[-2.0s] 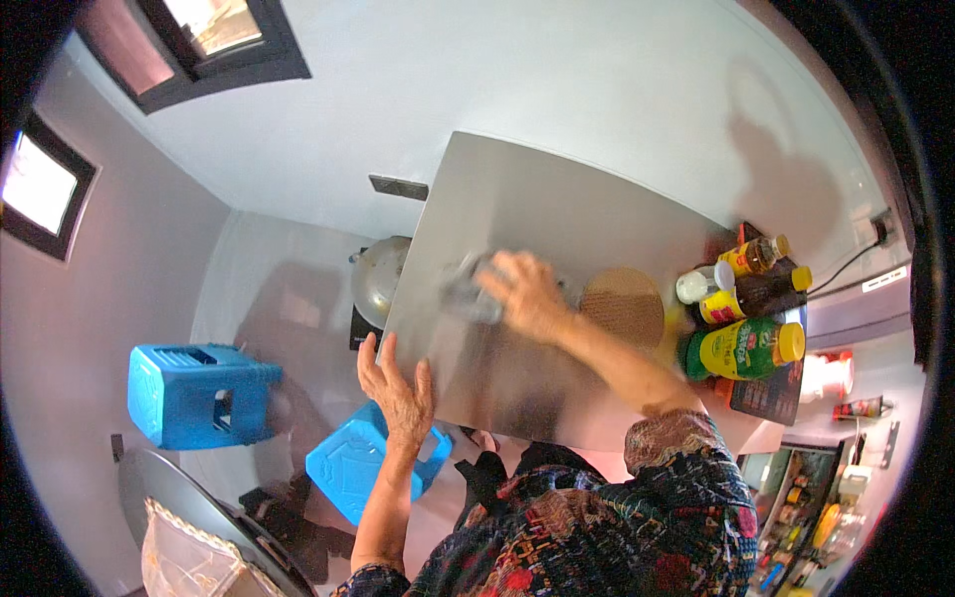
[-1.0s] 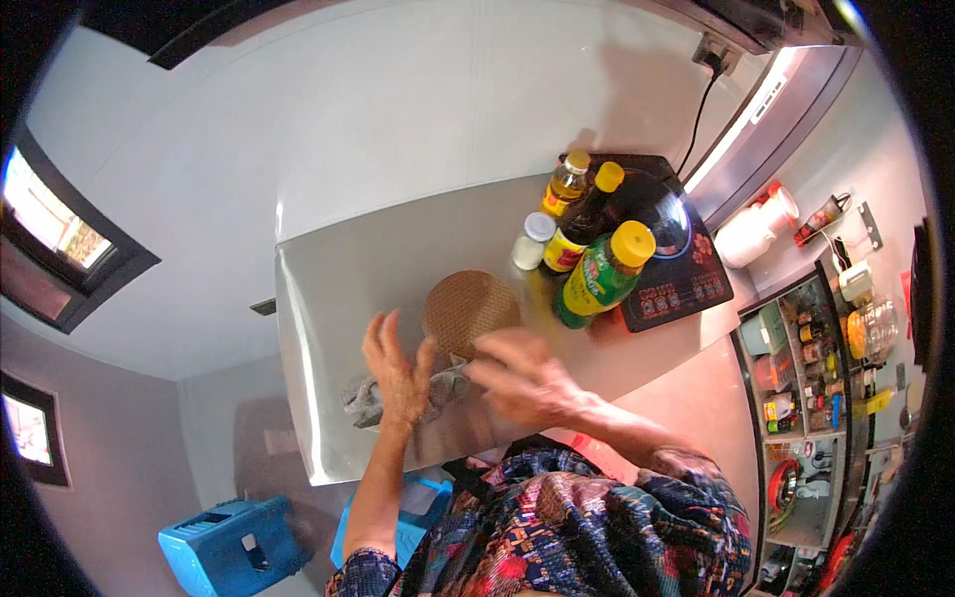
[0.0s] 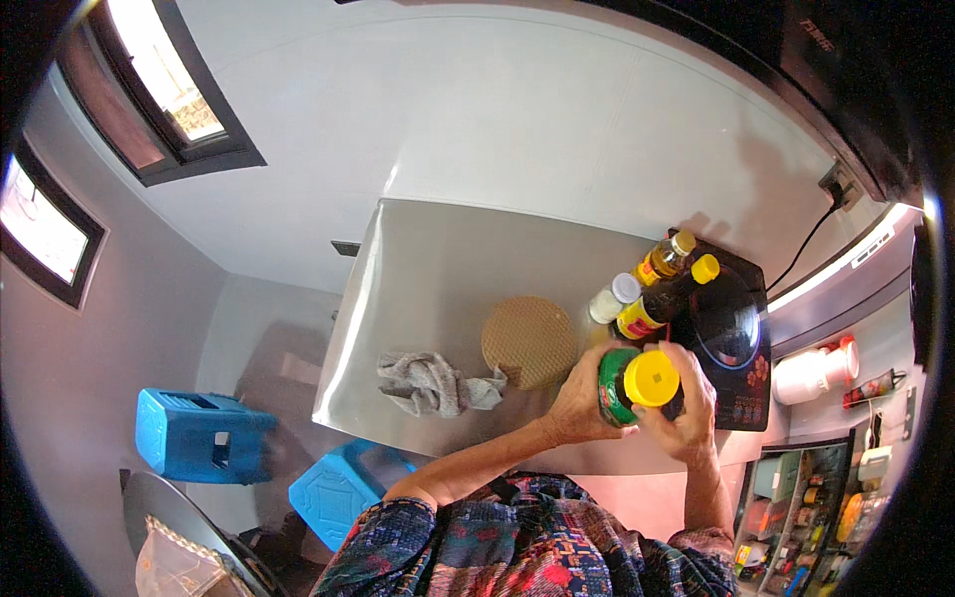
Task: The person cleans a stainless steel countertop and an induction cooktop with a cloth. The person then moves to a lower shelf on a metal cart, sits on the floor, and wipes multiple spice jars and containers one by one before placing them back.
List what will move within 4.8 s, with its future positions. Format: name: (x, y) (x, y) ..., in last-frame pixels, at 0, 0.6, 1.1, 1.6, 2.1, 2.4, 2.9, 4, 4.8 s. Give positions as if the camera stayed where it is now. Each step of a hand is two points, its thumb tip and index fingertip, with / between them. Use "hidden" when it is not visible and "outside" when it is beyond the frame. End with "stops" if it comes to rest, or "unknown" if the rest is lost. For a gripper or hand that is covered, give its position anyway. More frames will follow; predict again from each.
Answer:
large green bottle with yellow cap: (637, 385) (449, 180) (438, 165) (441, 169) (442, 171) (449, 178) stops
dark soy sauce bottle with yellow cap: (661, 301) (661, 301) (661, 301) (661, 307) (611, 285) (521, 196) (495, 186) stops
small amber oil bottle: (664, 260) (664, 260) (664, 260) (664, 260) (664, 260) (664, 260) (664, 260) (619, 230) (532, 187)
small clear shaker jar with white lid: (613, 297) (613, 297) (613, 297) (613, 297) (613, 297) (613, 297) (613, 297) (613, 297) (595, 283)
left hand: (631, 424)/(611, 338) (484, 202)/(426, 171) (473, 183)/(417, 162) (477, 190)/(415, 169) (472, 198)/(412, 168) (473, 225)/(418, 180) (466, 226)/(414, 190) (612, 328)/(600, 284) (605, 304)/(590, 269)
right hand: (639, 404)/(664, 345) (669, 342)/(678, 306) (705, 309)/(740, 273) (699, 288)/(713, 282) (661, 245)/(668, 235) (531, 165)/(546, 161) (488, 145)/(509, 144) (629, 206)/(646, 207) (526, 162)/(539, 136)

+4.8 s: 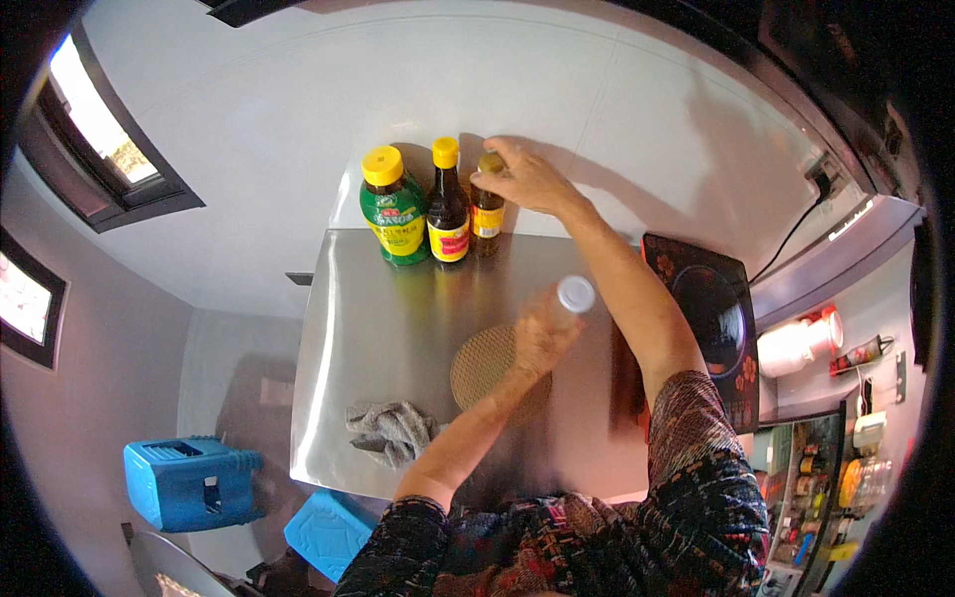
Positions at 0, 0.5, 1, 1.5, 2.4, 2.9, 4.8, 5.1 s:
grey cleaning cloth: (391, 430) (391, 430) (391, 430) (391, 430) (316, 258) (297, 351) (590, 352) (569, 315)
small clear shaker jar with white lid: (567, 303) (540, 284) (519, 224) stops
left hand: (579, 324)/(560, 288) (540, 318)/(505, 282) (372, 422)/(349, 406) (360, 456)/(331, 445) (336, 459)/(299, 450) (348, 456)/(301, 445) (459, 372)/(433, 358) (475, 365)/(455, 354)
right hand: (478, 180)/(490, 146) (543, 290)/(541, 259) (510, 217)/(524, 203) (485, 295)/(487, 250) (336, 280)/(326, 261) (306, 340)/(317, 336) (567, 371)/(576, 349) (558, 336)/(563, 315)

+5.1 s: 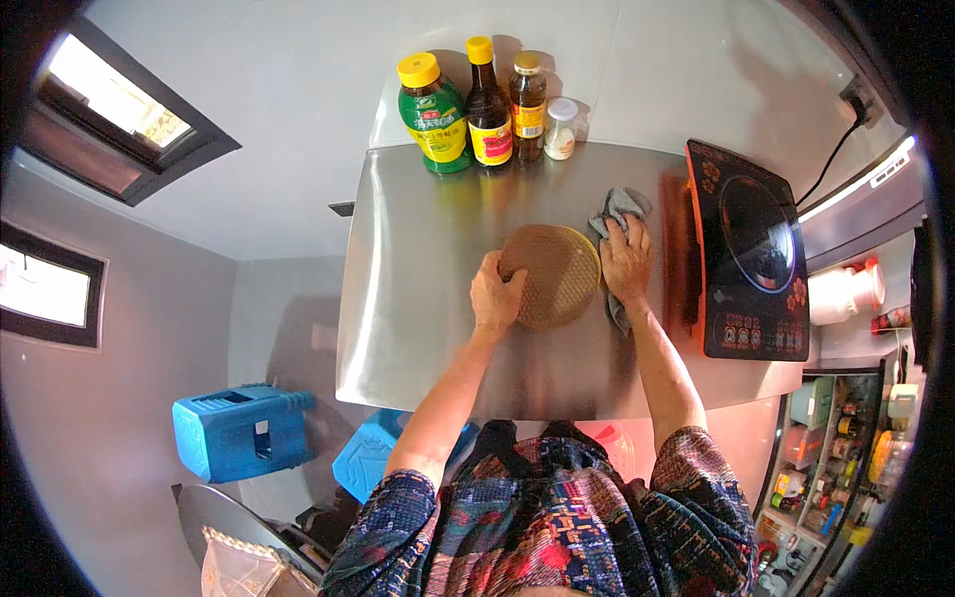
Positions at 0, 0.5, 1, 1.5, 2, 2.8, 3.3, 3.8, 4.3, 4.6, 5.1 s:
grey cleaning cloth: (619, 216) (623, 216) (481, 237) (553, 251) (564, 273) (474, 287) (620, 176) (485, 369) (729, 359) (804, 383) (801, 372)
round brown trivet mat: (546, 276) (558, 272) (537, 260) (510, 270) (451, 235) (413, 229) stops
left hand: (526, 270)/(505, 260) (535, 263)/(519, 239) (492, 261)/(501, 252) (486, 264)/(495, 254) (419, 229)/(426, 218) (390, 244)/(361, 222) (414, 320)/(393, 286) (466, 356)/(445, 330) (542, 390)/(532, 368) (565, 384)/(558, 365) (602, 351)/(601, 339)
right hand: (608, 243)/(613, 221) (618, 241)/(623, 223) (495, 257)/(493, 239) (564, 249)/(566, 230) (577, 278)/(583, 250) (508, 307)/(498, 295) (613, 202)/(615, 182) (505, 410)/(493, 392) (735, 386)/(746, 367) (794, 383)/(805, 378) (799, 372)/(810, 357)

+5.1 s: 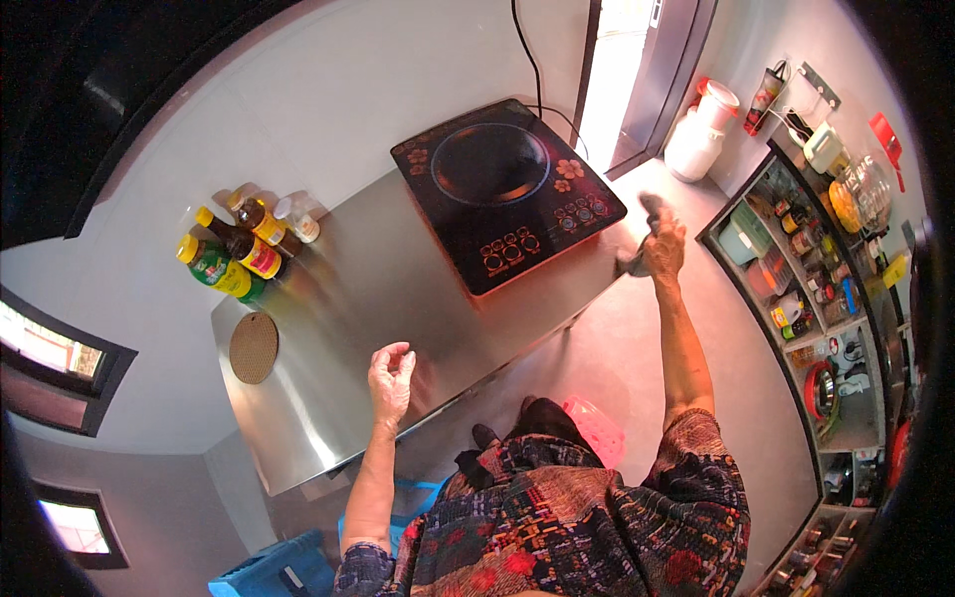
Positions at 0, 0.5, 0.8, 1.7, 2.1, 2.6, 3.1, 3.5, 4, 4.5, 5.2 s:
grey cleaning cloth: (651, 227) (607, 179) (526, 157) (545, 270) (513, 212) (553, 155) (503, 173) (527, 165) (498, 125) (533, 186) (511, 308)
black and orange induction cooktop: (504, 191) (504, 191) (504, 191) (504, 191) (504, 191) (490, 202) (444, 221) (444, 216) (437, 211) stops
left hand: (409, 355)/(404, 346) (434, 261)/(424, 259) (452, 250)/(437, 250) (396, 269)/(429, 251) (429, 253)/(443, 254) (428, 242)/(424, 246) (372, 278)/(361, 294) (374, 289)/(378, 291) (386, 314)/(383, 323) (380, 306)/(388, 304) (379, 406)/(366, 398)
right hand: (644, 228)/(643, 207) (605, 174)/(596, 154) (552, 158)/(534, 150) (556, 251)/(532, 263) (552, 203)/(533, 197) (551, 155)/(544, 156) (501, 174)/(496, 171) (542, 184)/(534, 160) (502, 138)/(502, 123) (562, 211)/(547, 199) (510, 357)/(507, 315)

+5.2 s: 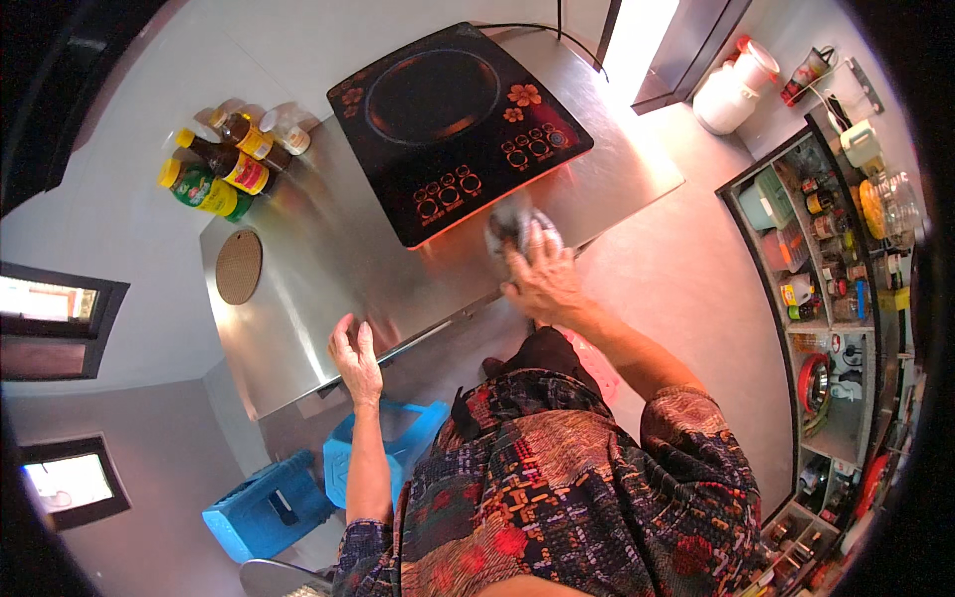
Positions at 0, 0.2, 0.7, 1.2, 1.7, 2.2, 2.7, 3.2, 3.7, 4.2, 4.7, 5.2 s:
grey cleaning cloth: (518, 231) (429, 273) (481, 258) (378, 284) (322, 252) (303, 391) (225, 331) (292, 398) (461, 299) (367, 336) (376, 358) (380, 346)
left hand: (365, 325)/(353, 316) (363, 337)/(350, 327) (398, 350)/(362, 326) (406, 351)/(361, 331) (416, 429)/(395, 422) (402, 443)/(387, 434) (390, 464)/(380, 462) (388, 444)/(372, 438) (422, 443)/(408, 433) (498, 456)/(485, 438) (560, 428)/(560, 421) (548, 446)/(550, 452)
right hand: (511, 284)/(512, 238) (440, 324)/(426, 295) (515, 287)/(493, 266) (415, 303)/(385, 288) (342, 269)/(324, 253) (337, 386)/(315, 398) (239, 348)/(228, 338) (320, 392)/(313, 396) (491, 304)/(479, 307) (411, 330)/(377, 345) (411, 348)/(394, 358) (410, 341)/(393, 350)

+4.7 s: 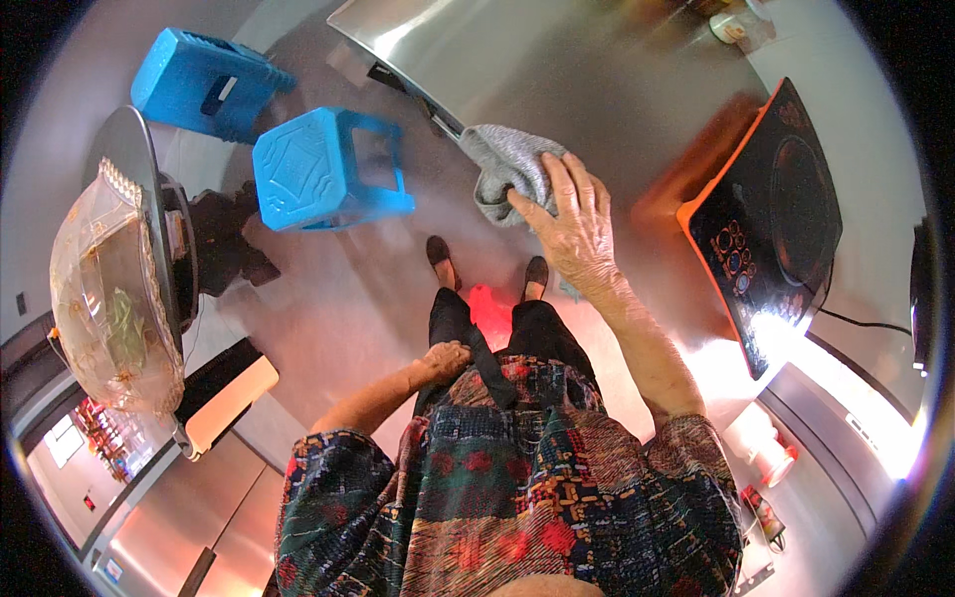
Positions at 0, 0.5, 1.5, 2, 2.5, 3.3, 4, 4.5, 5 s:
grey cleaning cloth: (509, 170) (527, 173) (569, 208) (582, 212) (623, 243) (585, 181) (583, 169) (542, 190) (533, 175)
left hand: (456, 365)/(462, 360) (432, 359)/(426, 362) (558, 241)/(553, 190) (574, 207)/(575, 181) (576, 204)/(574, 178) (520, 186)/(549, 171) (504, 200)/(516, 201) (476, 193)/(482, 193) (484, 196)/(486, 195)
right hand: (539, 216)/(519, 197) (548, 212)/(529, 193) (587, 251)/(568, 229) (593, 258)/(578, 235) (625, 272)/(624, 271) (552, 184)/(596, 185) (551, 171)/(566, 165) (526, 194)/(534, 190) (546, 201)/(548, 184)

